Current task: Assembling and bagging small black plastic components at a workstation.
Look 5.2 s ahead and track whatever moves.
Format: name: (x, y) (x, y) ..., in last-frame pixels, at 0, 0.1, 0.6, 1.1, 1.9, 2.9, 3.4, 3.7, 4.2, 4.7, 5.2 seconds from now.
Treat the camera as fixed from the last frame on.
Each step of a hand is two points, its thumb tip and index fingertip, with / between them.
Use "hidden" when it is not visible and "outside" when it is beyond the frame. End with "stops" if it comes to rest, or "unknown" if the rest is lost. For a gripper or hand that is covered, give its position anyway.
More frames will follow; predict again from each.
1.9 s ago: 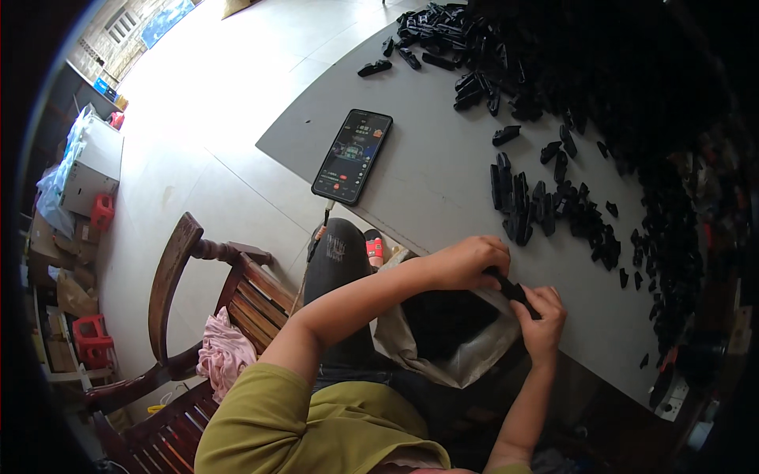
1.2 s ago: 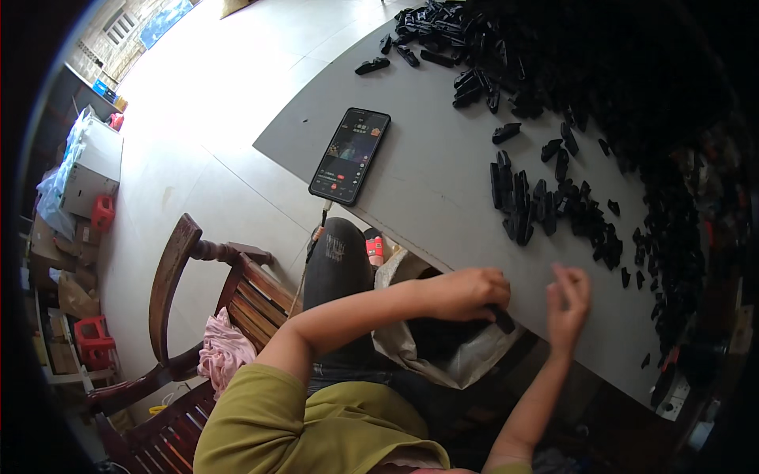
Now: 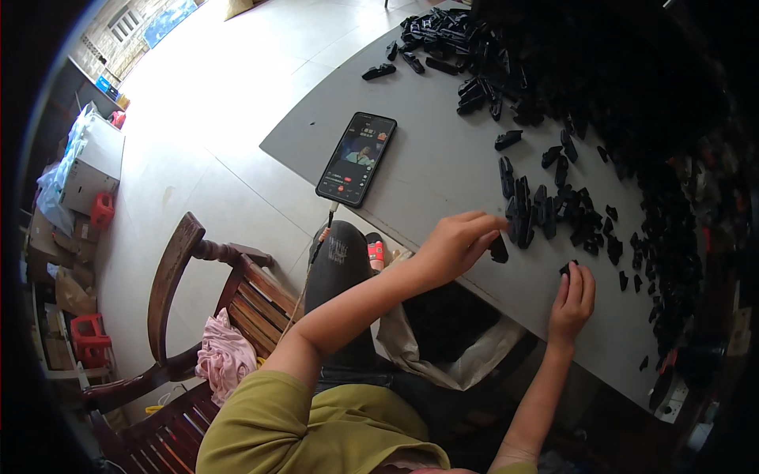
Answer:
black plastic shell: (497, 246) (497, 253) (499, 278) (499, 286) (497, 290) hidden hidden hidden hidden hidden hidden
black plastic shell: hidden hidden hidden hidden hidden (507, 266) (503, 270) (501, 298) stops
black plastic shell: hidden hidden hidden hidden hidden hidden hidden (524, 238) (521, 267) (521, 272) (516, 288)
small black plastic clip: (568, 269) (561, 269) (521, 295) (514, 304) (516, 310) hidden hidden hidden hidden hidden hidden
small black plastic clip: hidden hidden (563, 272) (563, 272) (563, 272) (530, 279) (519, 292) hidden hidden hidden hidden
small black plastic clip: hidden hidden (575, 289) (575, 289) (575, 289) (575, 289) (575, 289) (570, 291) (541, 279) (542, 291) hidden
left hand: (494, 241)/(498, 231) (491, 254)/(499, 239) (486, 281)/(494, 267) (483, 287)/(492, 276) (482, 288)/(495, 275) (485, 262)/(496, 248) (488, 275)/(503, 262) (525, 252)/(531, 233) (510, 272)/(521, 256) (506, 272)/(516, 259) (501, 278)/(513, 269)
right hand: (564, 274)/(570, 263) (556, 280)/(562, 269) (512, 293)/(519, 274) (498, 296)/(508, 279) (497, 303)/(510, 283) (523, 281)/(528, 264) (506, 291)/(515, 273) (568, 292)/(579, 276) (538, 276)/(546, 257) (528, 288)/(537, 271) (559, 264)/(566, 247)

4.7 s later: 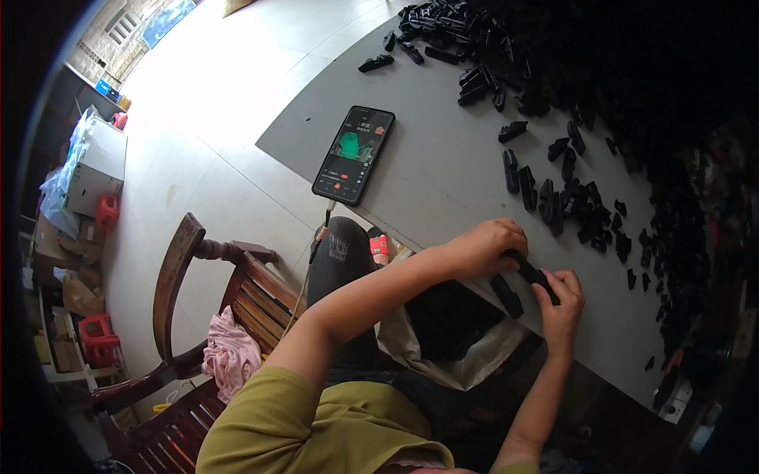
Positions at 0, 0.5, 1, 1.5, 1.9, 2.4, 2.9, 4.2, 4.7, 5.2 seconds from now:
black plastic shell: (528, 270) (520, 287) (517, 294) stops
black plastic shell: (511, 171) (511, 171) (512, 208) (516, 230) (518, 246) (521, 245) (523, 246) (515, 236) (509, 276) (509, 276)
black plastic shell: (528, 188) (528, 188) (528, 188) (528, 188) (528, 188) (528, 188) (528, 188) (528, 188) (533, 196) (511, 206)
small black plastic clip: hidden hidden (583, 245) (603, 262) (546, 256) (546, 256) (546, 266) (533, 259) hidden hidden
small black plastic clip: hidden hidden hidden hidden hidden hidden hidden hidden (588, 242) (574, 270)
left hand: (512, 270)/(522, 256) (507, 276)/(519, 267) (504, 207)/(519, 198) (510, 232)/(518, 218) (512, 253)/(518, 240) (512, 254)/(519, 240) (512, 253)/(519, 240) (501, 249)/(512, 234) (522, 194)/(534, 184) (515, 224)/(517, 202)
right hand: (535, 286)/(544, 268) (567, 262)/(574, 244) (576, 239)/(583, 236) (600, 255)/(602, 247) (542, 255)/(542, 241) (540, 260)/(545, 244) (532, 260)/(539, 244) (515, 257)/(521, 236) (581, 236)/(592, 229) (571, 267)/(579, 256)

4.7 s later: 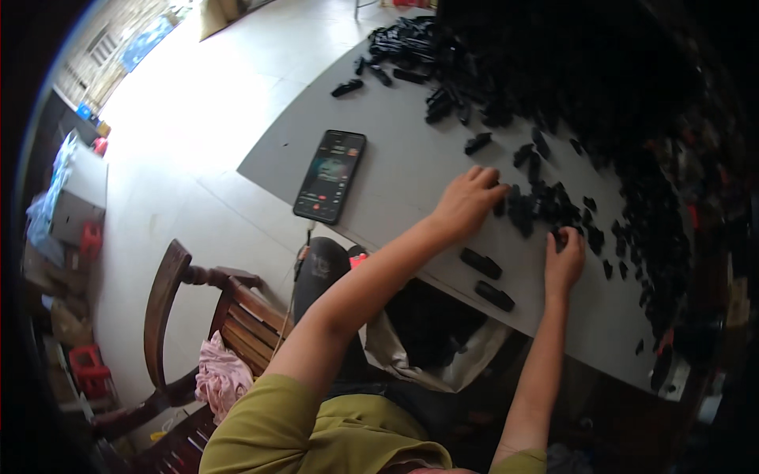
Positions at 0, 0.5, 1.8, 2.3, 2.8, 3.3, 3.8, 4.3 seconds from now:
black plastic shell: (499, 201) (480, 213) (486, 269) stops
black plastic shell: hidden hidden hidden (514, 227) (504, 239) (499, 247) (503, 262) (503, 262)
small black plastic clip: (560, 239) (548, 267) hidden hidden hidden hidden hidden hidden
small black plastic clip: hidden hidden hidden (566, 251) (561, 257) (524, 267) hidden hidden
small black plastic clip: hidden hidden hidden hidden hidden hidden (575, 230) (564, 240)
left hand: (490, 201)/(501, 191) (486, 230)/(485, 209) (489, 250)/(504, 238) (506, 242)/(516, 229) (492, 244)/(498, 231) (484, 247)/(494, 235) (521, 231)/(534, 221) (513, 224)/(518, 209)
right hand: (552, 235)/(562, 227) (545, 265)/(552, 253) (576, 245)/(582, 233) (560, 251)/(570, 234) (555, 260)/(559, 245) (512, 267)/(519, 250) (571, 227)/(581, 216) (568, 245)/(567, 230)

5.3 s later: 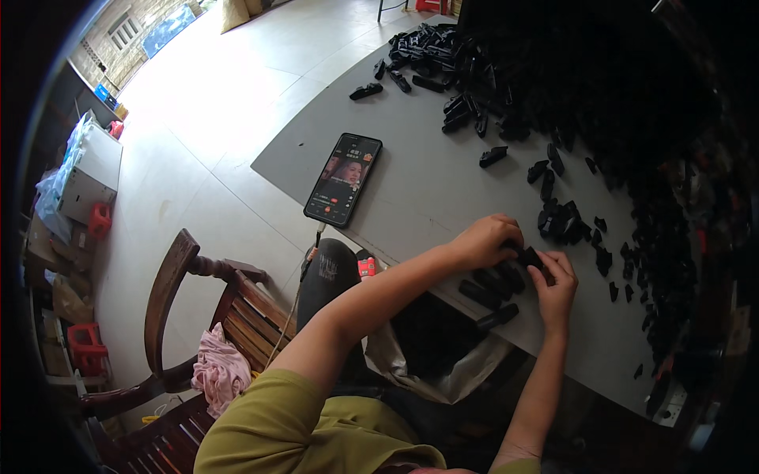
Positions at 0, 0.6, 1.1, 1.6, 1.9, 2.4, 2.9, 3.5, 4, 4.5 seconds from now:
black plastic shell: (523, 255) (528, 260) (526, 275) stops
black plastic shell: hidden hidden hidden (547, 215) (533, 241) (523, 247) (523, 242) (521, 251) (521, 260) (521, 260)
black plastic shell: hidden hidden hidden hidden hidden hidden hidden (517, 210) (522, 220) (526, 236)
small black plastic clip: hidden hidden hidden (561, 235) (569, 237) (574, 245) (546, 252) hidden hidden hidden
left hand: (511, 257)/(518, 245) (509, 261)/(520, 251) (543, 222)/(558, 217) (538, 221)/(547, 208) (528, 244)/(533, 230) (514, 250)/(522, 238) (512, 246)/(519, 233) (509, 251)/(516, 240) (515, 225)/(521, 210) (519, 235)/(519, 226)
right hand: (531, 268)/(537, 251) (532, 280)/(538, 264) (553, 237)/(567, 220) (556, 234)/(564, 220) (564, 236)/(577, 223) (563, 246)/(573, 229) (535, 253)/(541, 239) (533, 243)/(537, 226) (557, 231)/(566, 217) (567, 240)/(573, 228)

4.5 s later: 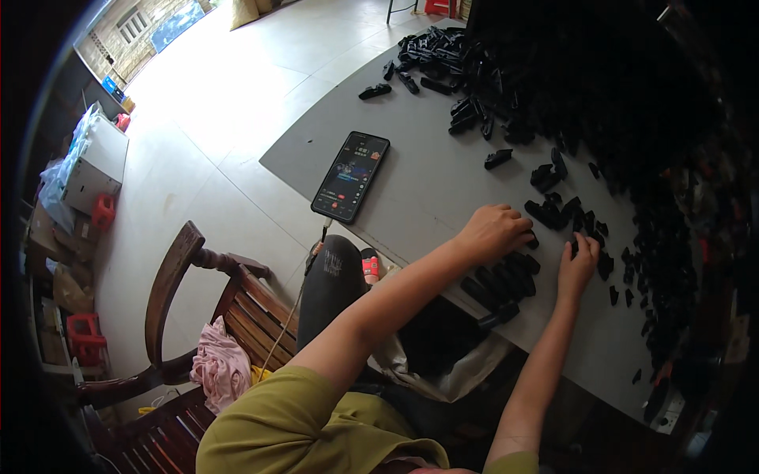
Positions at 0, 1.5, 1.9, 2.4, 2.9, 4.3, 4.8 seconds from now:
black plastic shell: (542, 214) (542, 214) (542, 216) (530, 227) (532, 238) (535, 246) (534, 252)
left hand: (522, 238)/(522, 229) (515, 247)/(525, 237) (529, 226)/(533, 220) (524, 230)/(536, 218) (525, 240)/(532, 229) (525, 243)/(534, 234) (540, 226)/(548, 209)
right hand: (570, 245)/(576, 233) (554, 239)/(558, 225) (564, 240)/(572, 236) (560, 245)/(568, 242) (558, 243)/(562, 236) (545, 246)/(551, 230) (569, 224)/(575, 221)

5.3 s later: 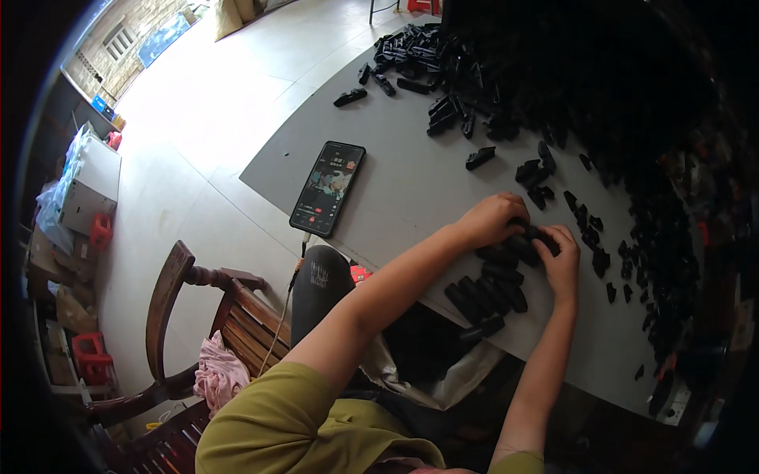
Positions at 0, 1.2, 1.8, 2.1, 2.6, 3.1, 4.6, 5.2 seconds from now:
black plastic shell: (525, 228) (525, 234) (522, 244) (522, 244) (522, 244) (522, 244) hidden hidden
black plastic shell: (480, 158) (480, 158) (480, 158) (485, 159) (510, 205) (520, 221) hidden hidden
small black plastic clip: hidden hidden (599, 264) (594, 261) (538, 242) (544, 232) hidden hidden
left hand: (518, 232)/(525, 221) (512, 234)/(521, 224) (504, 207)/(508, 199) (477, 174)/(478, 163) (500, 207)/(511, 197) (511, 227)/(524, 211) (471, 293)/(481, 280) (494, 135)/(482, 106)
right hand: (537, 240)/(542, 227) (534, 255)/(542, 236) (592, 259)/(599, 258) (587, 264)/(599, 257) (530, 244)/(534, 228) (533, 232)/(541, 217) (488, 311)/(495, 285) (599, 237)/(617, 229)

